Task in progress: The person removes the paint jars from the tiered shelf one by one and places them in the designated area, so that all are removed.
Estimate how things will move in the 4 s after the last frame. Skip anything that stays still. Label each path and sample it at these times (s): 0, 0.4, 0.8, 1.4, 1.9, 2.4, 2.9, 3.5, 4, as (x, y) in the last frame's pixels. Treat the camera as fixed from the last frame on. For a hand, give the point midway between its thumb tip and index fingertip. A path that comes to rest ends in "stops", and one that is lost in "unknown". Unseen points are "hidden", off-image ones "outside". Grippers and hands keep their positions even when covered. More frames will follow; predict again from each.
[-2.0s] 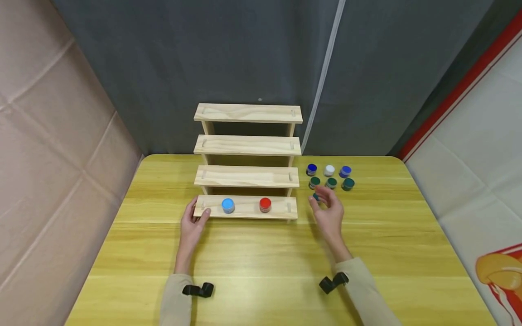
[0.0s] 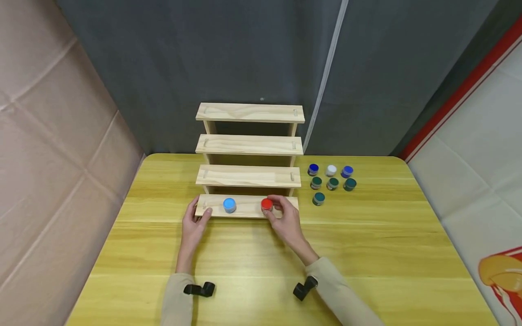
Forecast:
red-lidded paint jar: (267, 205) (275, 204) (289, 204) (308, 199) (327, 193) (336, 194) (336, 197) stops
right hand: (265, 206) (274, 205) (287, 204) (308, 200) (329, 193) (337, 194) (338, 197) (339, 199) (339, 194)

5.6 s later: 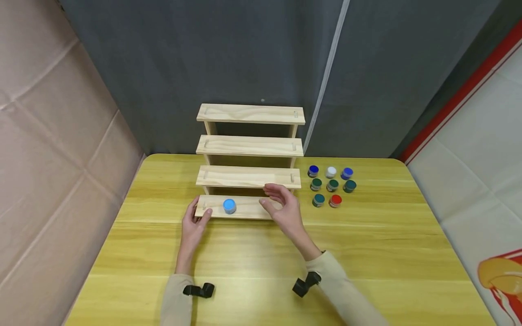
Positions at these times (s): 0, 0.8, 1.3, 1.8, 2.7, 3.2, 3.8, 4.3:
light blue-lidded paint jar: (230, 206) (230, 206) (230, 206) (232, 204) (259, 197) (283, 189) (315, 183) (338, 185)
right hand: (262, 194) (230, 204) (226, 206) (228, 206) (256, 197) (282, 188) (315, 182) (339, 183)

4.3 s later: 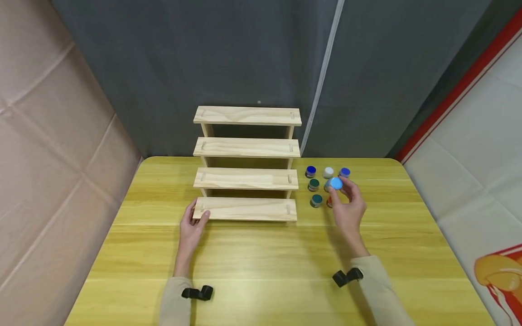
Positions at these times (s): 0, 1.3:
light blue-lidded paint jar: (335, 185) (351, 202)
right hand: (336, 183) (354, 200)

